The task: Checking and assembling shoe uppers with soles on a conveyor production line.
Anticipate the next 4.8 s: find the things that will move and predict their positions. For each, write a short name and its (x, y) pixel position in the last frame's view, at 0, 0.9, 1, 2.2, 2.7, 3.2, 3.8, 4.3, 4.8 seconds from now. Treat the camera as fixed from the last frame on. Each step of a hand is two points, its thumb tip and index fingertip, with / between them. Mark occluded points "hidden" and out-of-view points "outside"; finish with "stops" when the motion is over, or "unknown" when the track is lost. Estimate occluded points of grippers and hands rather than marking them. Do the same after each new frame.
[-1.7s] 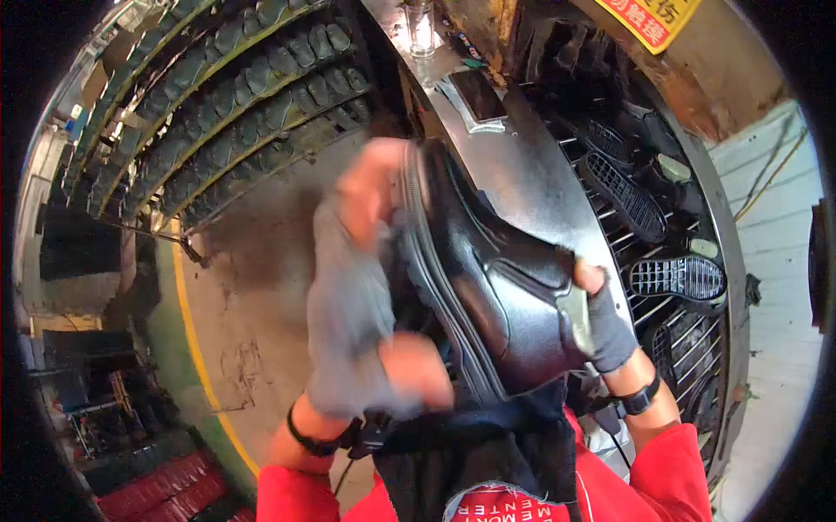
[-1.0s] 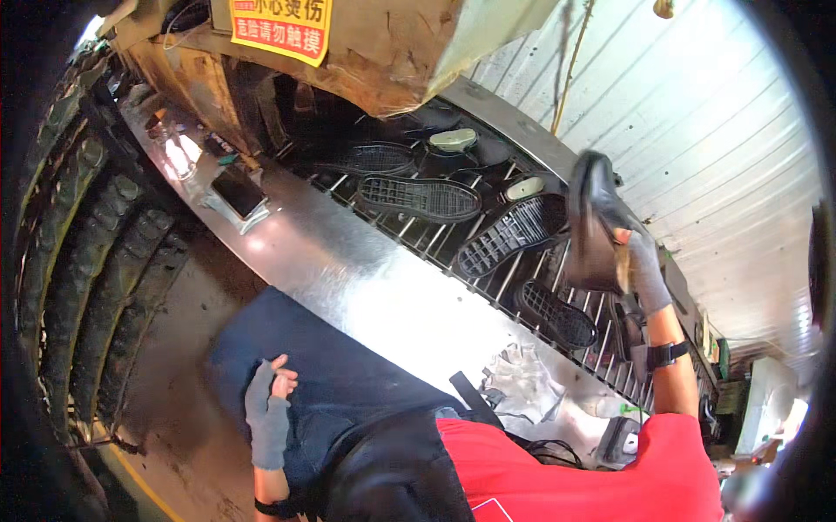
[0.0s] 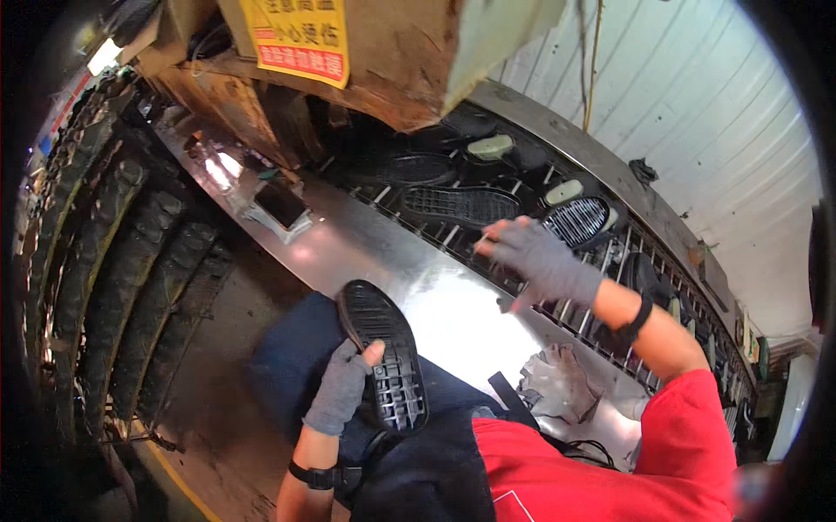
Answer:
black rubber sole: (385, 355) (347, 366) (345, 370) (350, 382) (304, 381) (310, 376) (308, 375) (347, 389) (354, 347)
black leather shoe upper on last: hidden (601, 238) (595, 240) (372, 352) (350, 380) (340, 387) (285, 445) (304, 448) (331, 413)
left hand: (374, 344)/(384, 335) (342, 370)/(343, 354) (340, 374)/(339, 358) (306, 312)/(297, 301) (213, 341)/(251, 298) (223, 345)/(264, 303) (235, 465)/(208, 375) (239, 446)/(261, 373) (341, 409)/(289, 334)
right hand: (512, 302)/(482, 244) (617, 213)/(612, 215) (614, 216)/(606, 218) (385, 333)/(379, 354) (359, 348)/(343, 370) (360, 352)/(350, 372) (314, 417)/(355, 426) (363, 414)/(333, 393) (313, 409)/(272, 359)

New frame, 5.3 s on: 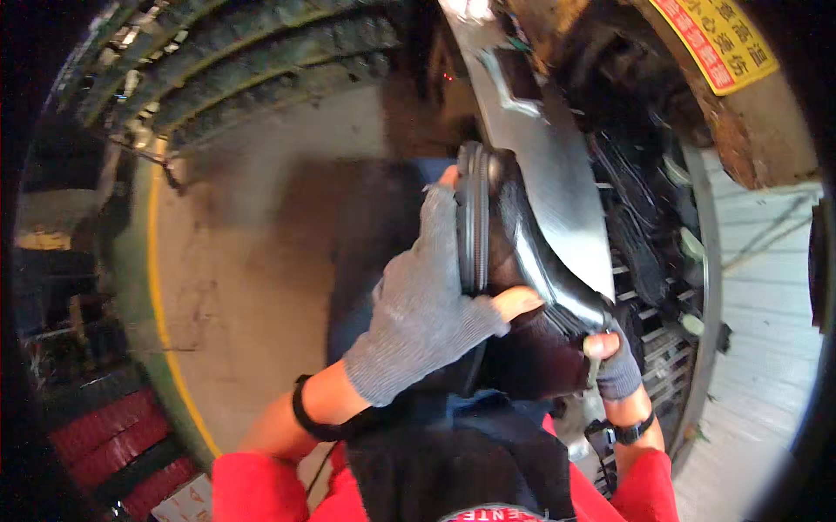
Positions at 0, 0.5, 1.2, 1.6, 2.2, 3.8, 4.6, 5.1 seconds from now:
black rubber sole: (473, 261) (526, 240) (454, 299) (460, 367) (461, 291) hidden (667, 399) (667, 399)
black leather shoe upper on last: (536, 294) (550, 323) (479, 172) (468, 174) (458, 98) (706, 351) (669, 426) (669, 426)
black rubber sole: (630, 333) (630, 333) (630, 333) (630, 333) (630, 333) (630, 333) (630, 333) (590, 331)
left hand: (523, 288)/(450, 175) (506, 329)/(524, 220) (469, 280)/(446, 207) (451, 363)/(463, 309) (457, 239)/(442, 193) (650, 514)/(695, 471) (486, 242)/(490, 241) (508, 251)/(511, 261)
right hand: (585, 343)/(546, 282) (559, 288)/(532, 245) (486, 255)/(486, 215) (505, 365)/(502, 314) (483, 239)/(484, 203) (632, 412)/(628, 396) (632, 371)/(670, 352) (594, 365)/(635, 305)

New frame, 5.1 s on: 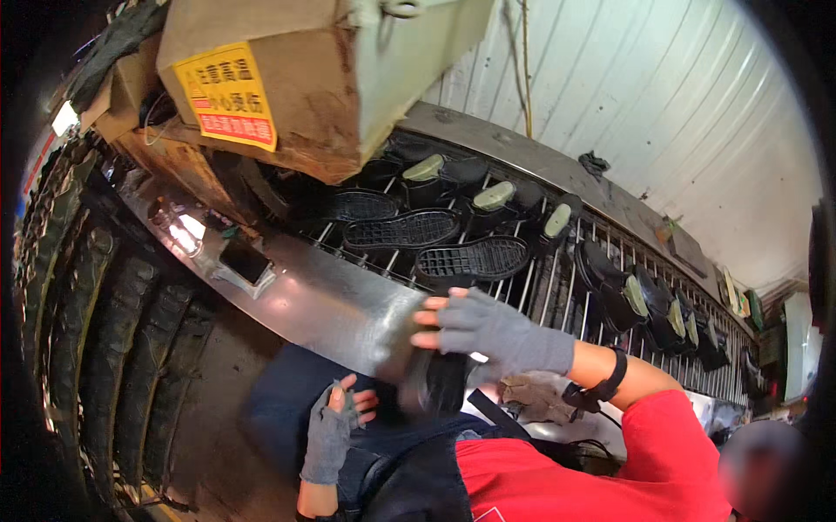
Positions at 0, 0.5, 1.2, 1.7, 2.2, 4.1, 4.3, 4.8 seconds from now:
black rubber sole: (438, 365) (332, 406) (312, 418) (327, 429) (263, 426) (314, 416) (277, 389) (239, 398)
black leather shoe upper on last: (555, 222) (582, 223) (440, 322) (340, 408) (322, 409) (323, 474) (317, 453) (272, 403)
left hand: (334, 388)/(354, 381) (319, 424)/(314, 408) (306, 367)/(294, 333) (289, 379)/(265, 362) (199, 400)/(217, 360) (265, 482)/(267, 427) (291, 457)/(263, 387) (251, 412)/(190, 399)
right hand: (473, 374)/(437, 318) (558, 212)/(556, 221) (489, 355)/(453, 323) (346, 389)/(346, 409) (325, 378)/(322, 406) (349, 432)/(312, 416) (279, 403)/(243, 326) (351, 463)/(314, 368)

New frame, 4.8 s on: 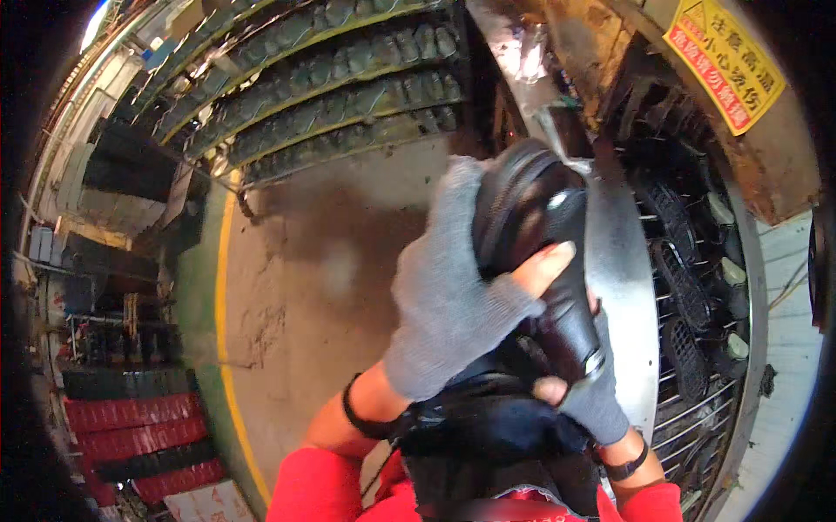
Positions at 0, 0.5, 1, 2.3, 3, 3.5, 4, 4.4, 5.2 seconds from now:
black rubber sole: (494, 222) (512, 322) (564, 330) (486, 248) (516, 280) (717, 322) (695, 439) (708, 446) hidden
black leather shoe upper on last: (549, 268) (557, 343) (577, 394) (491, 238) (505, 251) (712, 358) (694, 455) (692, 470) (692, 470)
black rubber sole: (684, 358) (684, 358) (684, 358) (684, 358) (684, 358) (684, 358) (684, 358) (653, 348) (507, 306)
black leather shoe upper on last: (731, 352) (731, 352) (731, 352) (731, 352) (731, 352) (731, 352) (731, 352) (731, 352) (714, 398)
left hand: (555, 261)/(477, 175) (520, 358)/(491, 290) (506, 364)/(533, 298) (484, 295)/(476, 252) (482, 330)/(480, 237) (530, 323)/(562, 288) (488, 283)/(498, 279) (515, 290)/(523, 293) (490, 309)/(486, 283)
right hand: (556, 387)/(580, 276) (609, 334)/(579, 322) (573, 341)/(550, 287) (507, 300)/(517, 267) (526, 297)/(508, 258) (722, 370)/(715, 375) (686, 439)/(707, 423) (640, 386)/(672, 342) (729, 381)/(721, 376)

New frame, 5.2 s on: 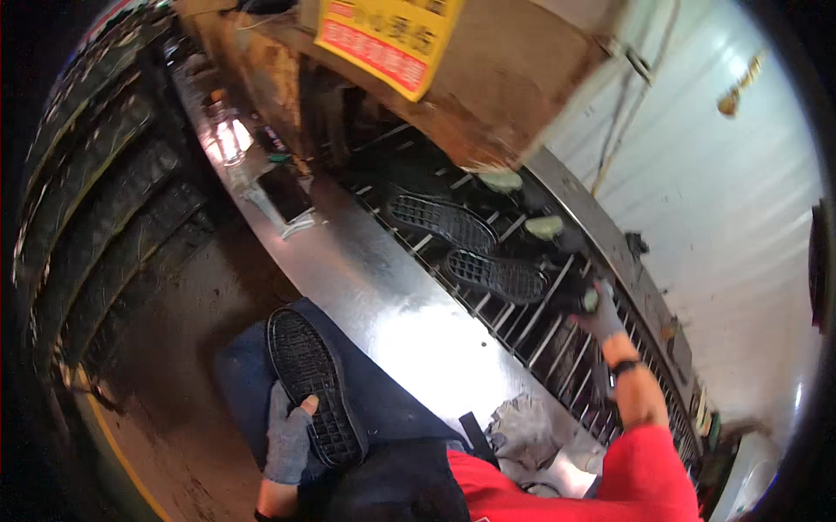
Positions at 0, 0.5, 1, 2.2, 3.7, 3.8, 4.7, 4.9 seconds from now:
black rubber sole: (315, 388) (300, 405) (303, 395) (227, 398) (189, 413) (198, 387) (279, 422) (272, 419)
black leather shoe upper on last: (584, 300) (415, 359) (330, 392) (270, 440) (227, 471) (227, 436) hidden hidden
left hand: (303, 400)/(289, 378) (306, 336)/(287, 293) (275, 335)/(260, 318) (227, 457)/(224, 337) (281, 410)/(199, 344) (246, 379)/(174, 334) (312, 460)/(326, 439) (276, 437)/(269, 410)
right hand: (587, 278)/(577, 278) (479, 387)/(429, 344) (358, 369)/(343, 389) (326, 383)/(302, 398) (379, 470)/(314, 324) (372, 470)/(324, 353) (308, 369)/(295, 340) (295, 363)/(289, 335)

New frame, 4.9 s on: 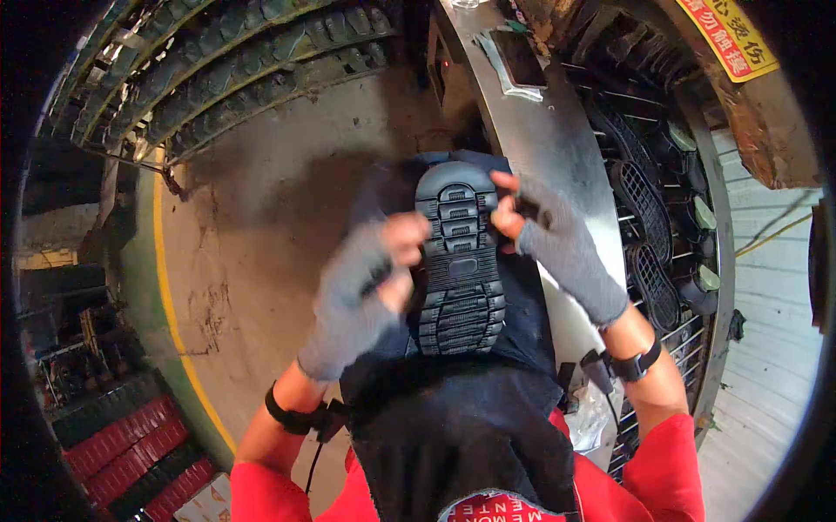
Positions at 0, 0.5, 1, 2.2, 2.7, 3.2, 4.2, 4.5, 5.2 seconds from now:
black rubber sole: (460, 261) (484, 346) (471, 192) (712, 275) (676, 389) (699, 392) hidden hidden hidden
black leather shoe upper on last: hidden (463, 231) (463, 179) (668, 305) (680, 402) (677, 412) stops
black rubber sole: (653, 284) (653, 284) (653, 284) (653, 284) (653, 284) (617, 271) (467, 259) (481, 260) (453, 262)
black leather shoe upper on last: (701, 286) (701, 286) (701, 286) (701, 286) (701, 286) (701, 286) (680, 339) (646, 315) (537, 272)
left hand: (417, 284)/(434, 249) (461, 399)/(472, 345) (463, 250)/(444, 198) (551, 299)/(578, 257) (410, 231)/(421, 225) (489, 224)/(496, 231) (465, 256)/(470, 243) (461, 216)/(458, 175) (472, 168)/(456, 138)
right hand: (500, 215)/(495, 185) (526, 386)/(510, 326) (490, 247)/(495, 208) (674, 308)/(646, 277) (671, 393)/(691, 378) (623, 313)/(652, 262) (682, 338)/(682, 346) (659, 349)/(646, 326) (591, 276)/(533, 279)

